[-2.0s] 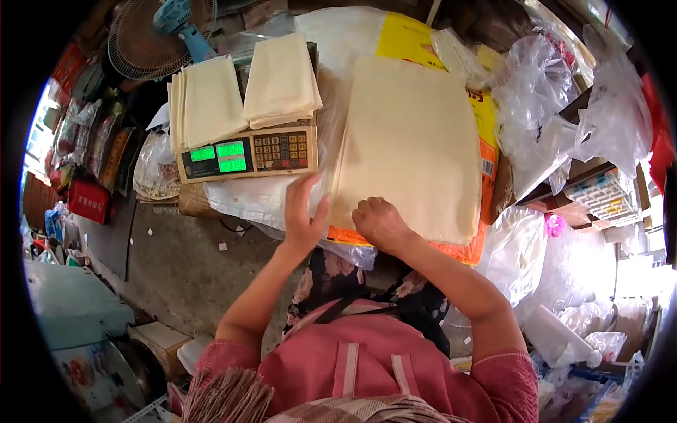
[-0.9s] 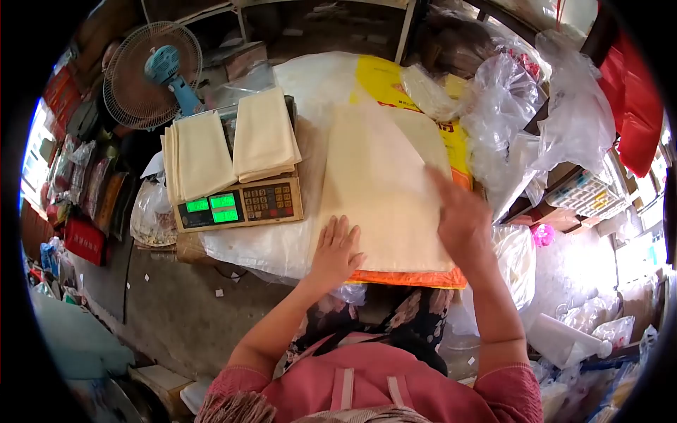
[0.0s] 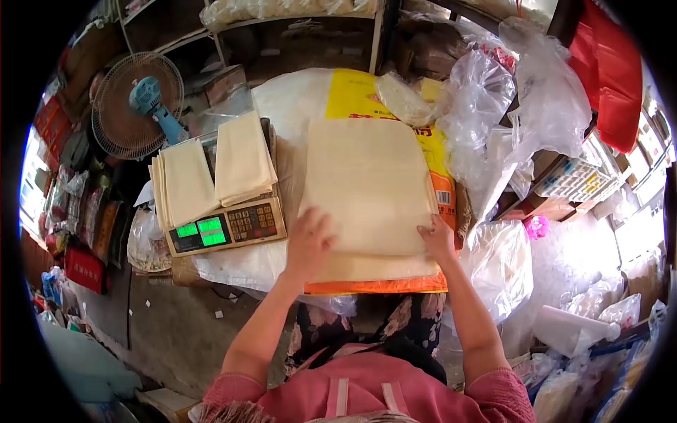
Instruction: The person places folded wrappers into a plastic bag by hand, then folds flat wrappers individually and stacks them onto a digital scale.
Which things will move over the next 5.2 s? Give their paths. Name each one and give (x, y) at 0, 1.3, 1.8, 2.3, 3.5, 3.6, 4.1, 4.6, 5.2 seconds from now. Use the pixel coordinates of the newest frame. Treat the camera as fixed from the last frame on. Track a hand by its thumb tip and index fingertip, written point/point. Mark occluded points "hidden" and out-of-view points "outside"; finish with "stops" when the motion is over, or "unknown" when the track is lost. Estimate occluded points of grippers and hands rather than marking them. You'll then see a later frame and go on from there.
cream wrapper sheet: (368, 192) (359, 224) (364, 216) (347, 212) (238, 152) (238, 152) (238, 152) hidden hidden
folded cream wrapper: (188, 180) (188, 180) (188, 180) (188, 180) (194, 154) (191, 156) (220, 128) (237, 148) (238, 151)
left hand: (329, 237)/(323, 216) (334, 259)/(327, 233) (332, 217)/(316, 201) (338, 242)/(319, 218) (186, 178)/(181, 170) (182, 181)/(179, 170) (207, 138)/(199, 126) (220, 155)/(202, 142) (278, 261)/(272, 247)
right hand: (420, 229)/(431, 215) (397, 245)/(409, 224) (410, 223)/(416, 219) (372, 252)/(376, 233) (380, 248)/(375, 233) (380, 249)/(375, 233) (381, 249)/(374, 233) (377, 249)/(372, 233) (328, 276)/(331, 272)

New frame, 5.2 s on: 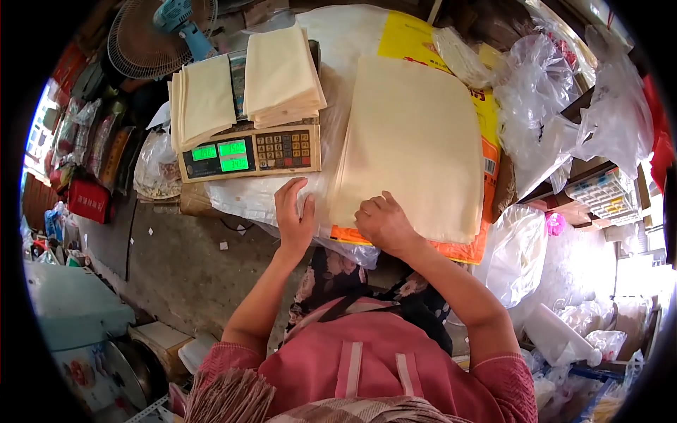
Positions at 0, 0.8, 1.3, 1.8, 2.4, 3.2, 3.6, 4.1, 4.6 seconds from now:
cream wrapper sheet: (410, 148) (438, 115) (425, 174) (424, 142) (435, 155) (409, 170) (419, 166) (395, 152) (283, 63)
left hand: (309, 198)/(305, 181) (371, 222)/(378, 198) (344, 211)/(350, 201) (382, 192)/(383, 161) (369, 181)/(375, 157) (362, 200)/(370, 175) (394, 165)/(383, 138) (383, 188)/(373, 157) (256, 76)/(242, 63)
right hand: (362, 223)/(366, 220) (470, 151)/(461, 126) (503, 235)/(478, 213) (471, 183)/(485, 171) (422, 194)/(417, 165) (438, 218)/(453, 178) (454, 178)/(468, 174) (411, 207)/(416, 189) (421, 198)/(424, 180)

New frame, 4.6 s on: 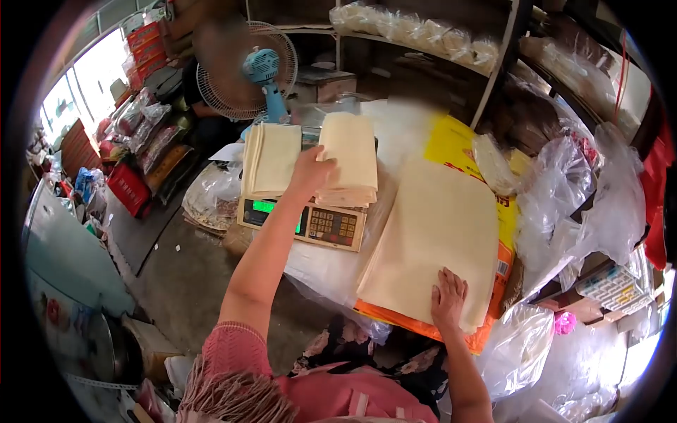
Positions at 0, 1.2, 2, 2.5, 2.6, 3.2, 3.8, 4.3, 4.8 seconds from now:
cream wrapper sheet: (436, 239) (436, 239) (436, 239) (436, 239) (436, 239) (438, 246) (441, 238) (472, 233) (449, 249)
folded cream wrapper: (276, 158) (275, 150) (336, 120) (348, 149) stops
left hand: (328, 161)/(318, 144) (283, 173)/(282, 160) (315, 138)/(313, 112) (313, 157)/(311, 144) (319, 177)/(317, 163) (362, 295)/(365, 271) (382, 295)/(394, 282) (403, 291)/(404, 261) (380, 266)/(379, 267)
right hand: (436, 289)/(442, 274) (437, 288)/(442, 273) (437, 290)/(442, 274) (437, 289)/(443, 273) (432, 290)/(436, 276) (381, 295)/(382, 294) (414, 283)/(419, 268) (461, 281)/(456, 259) (496, 326)/(493, 304)

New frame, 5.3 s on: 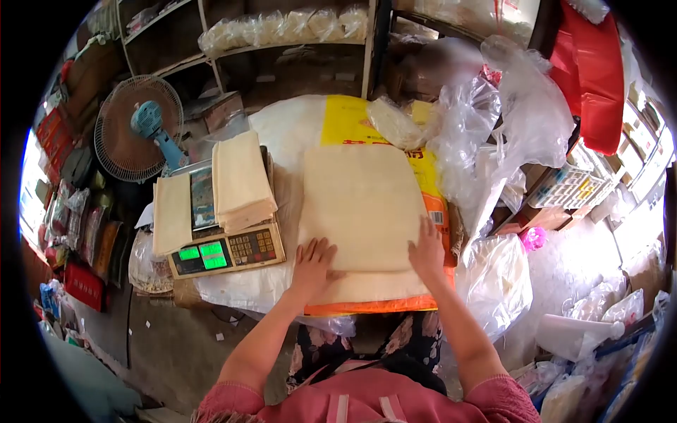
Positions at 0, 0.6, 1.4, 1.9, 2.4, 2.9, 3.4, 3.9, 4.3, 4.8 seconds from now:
cream wrapper sheet: (363, 211) (375, 229) (353, 247) (361, 240) (327, 246) (179, 162) (151, 178) (151, 178) (151, 178) hidden
folded cream wrapper: (172, 213) (172, 213) (172, 213) (172, 213) (172, 213) (169, 202) (170, 195) (145, 185) (232, 141) (235, 166)
left hand: (342, 274)/(333, 247) (318, 256)/(302, 230) (329, 283)/(330, 259) (336, 239)/(328, 221) (338, 268)/(333, 263) (188, 223)/(178, 218) (171, 218)/(169, 216) (141, 194)/(137, 178) (210, 160)/(212, 137) (224, 181)/(215, 166)
right hand: (407, 243)/(417, 221) (373, 261)/(363, 242) (384, 280)/(384, 244) (391, 234)/(402, 218) (372, 256)/(375, 236) (248, 165)/(256, 143) (270, 168)/(274, 138) (321, 190)/(320, 170) (241, 129)/(249, 121) (242, 162)/(259, 136)

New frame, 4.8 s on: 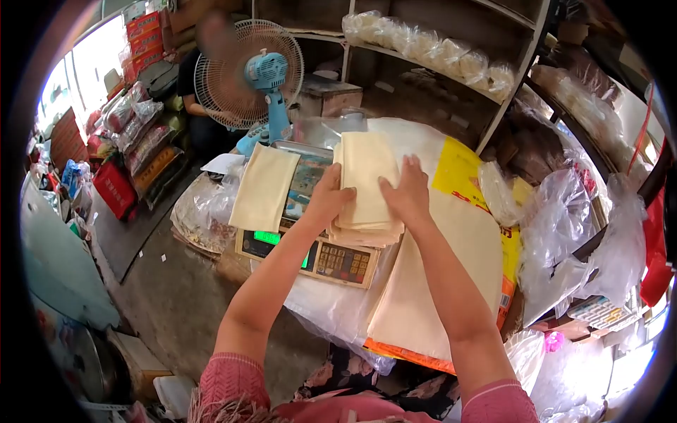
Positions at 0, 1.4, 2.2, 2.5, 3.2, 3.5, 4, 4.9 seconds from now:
cream wrapper sheet: (428, 280) (448, 284) (455, 281) (451, 279) (495, 241) (457, 270) (491, 270) (454, 290)
left hand: (354, 190)/(345, 166) (365, 329)/(373, 313) (407, 326)/(404, 322) (392, 328)/(386, 327) (402, 333)/(409, 315) (413, 331)/(423, 311) (414, 331)/(424, 312) (393, 328)/(402, 325)
right hand: (380, 179)/(405, 160) (423, 312)/(422, 310) (425, 318)/(421, 320) (442, 304)/(439, 307) (529, 251)/(525, 240) (468, 286)/(467, 278) (507, 293)/(503, 277) (492, 373)/(491, 360)

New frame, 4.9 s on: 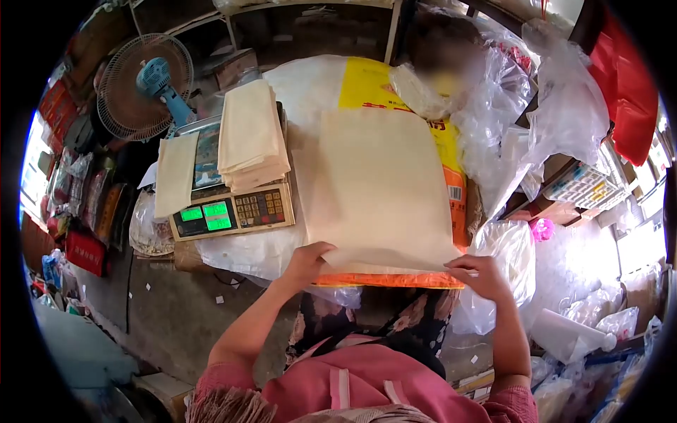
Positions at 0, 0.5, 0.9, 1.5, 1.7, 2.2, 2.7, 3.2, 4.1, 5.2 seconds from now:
cream wrapper sheet: (379, 196) (374, 193) (377, 197) (372, 231) (372, 220) (374, 221) (377, 214) (248, 100) (247, 129) hidden
cream wrapper sheet: (379, 257) (379, 257) (379, 257) (379, 257) (379, 257) (379, 257) (379, 257) (379, 257) (379, 257) (342, 191)
folded cream wrapper: (176, 174) (176, 174) (176, 174) (176, 174) (176, 174) (176, 174) (176, 174) (176, 174) (194, 89) (244, 115)
left hand: (327, 255)/(336, 249) (338, 239)/(333, 212) (331, 249)/(331, 233) (324, 254)/(316, 228) (332, 242)/(319, 225) (328, 230)/(326, 220) (354, 215)/(335, 189) (246, 153)/(226, 119) (177, 116)/(175, 100) (311, 259)/(315, 242)
right hand: (456, 275)/(452, 261) (426, 214)/(436, 200) (403, 231)/(404, 210) (410, 263)/(404, 251) (414, 244)/(418, 236) (417, 245)/(419, 226) (409, 221)/(409, 200) (388, 233)/(390, 214) (390, 236)/(391, 215) (374, 208)/(376, 204)

